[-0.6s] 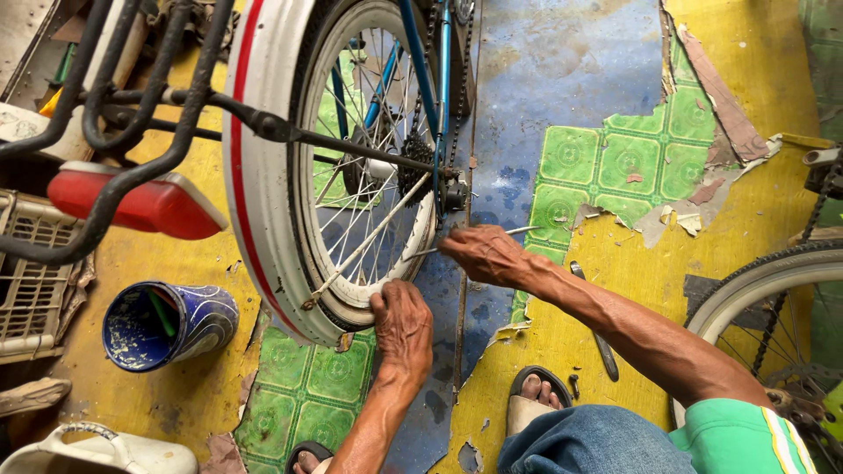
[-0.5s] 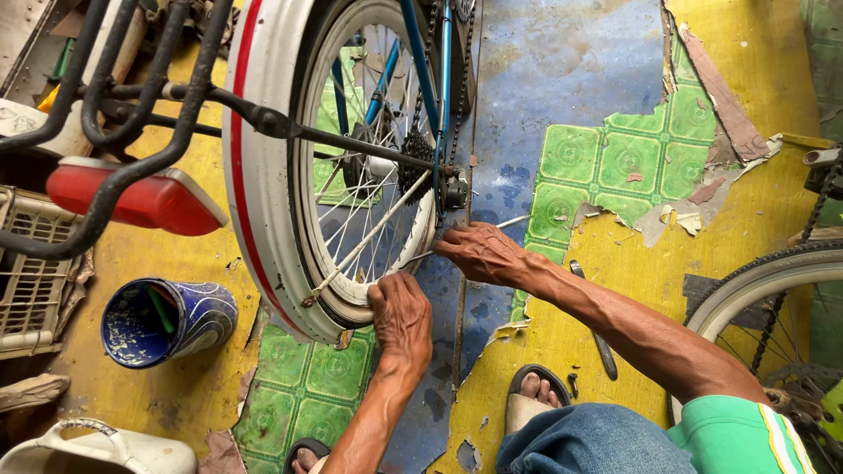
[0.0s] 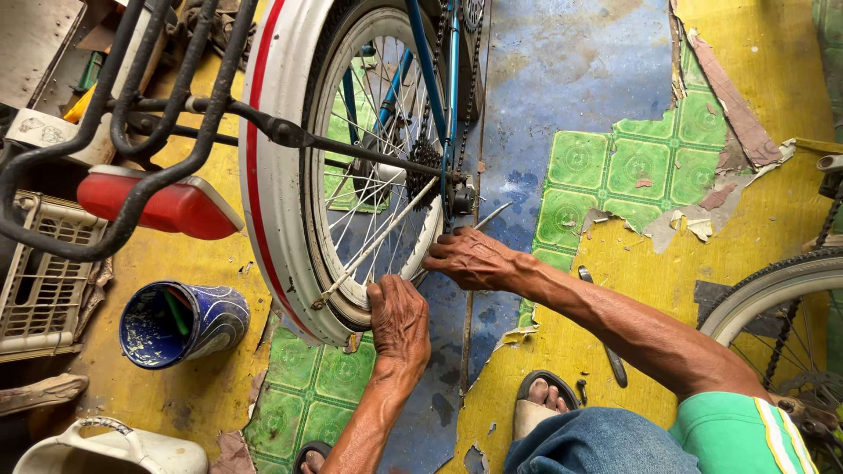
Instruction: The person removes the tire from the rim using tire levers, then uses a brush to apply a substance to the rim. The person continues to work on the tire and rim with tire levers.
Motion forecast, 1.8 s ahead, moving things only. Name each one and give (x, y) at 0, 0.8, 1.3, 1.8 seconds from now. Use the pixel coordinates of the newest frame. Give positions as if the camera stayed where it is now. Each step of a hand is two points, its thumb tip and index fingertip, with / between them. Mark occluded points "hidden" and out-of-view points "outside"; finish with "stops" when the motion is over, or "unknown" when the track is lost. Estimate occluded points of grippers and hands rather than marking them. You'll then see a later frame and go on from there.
thin metal tire lever: (464, 238) (463, 248) (455, 272) (447, 296)
left hand: (405, 307)/(393, 294) (416, 331)/(397, 340) (399, 313)/(374, 301) (391, 325)/(394, 308)
right hand: (445, 268)/(434, 263) (447, 277)/(435, 266) (440, 275)/(429, 270) (431, 300)/(453, 306)

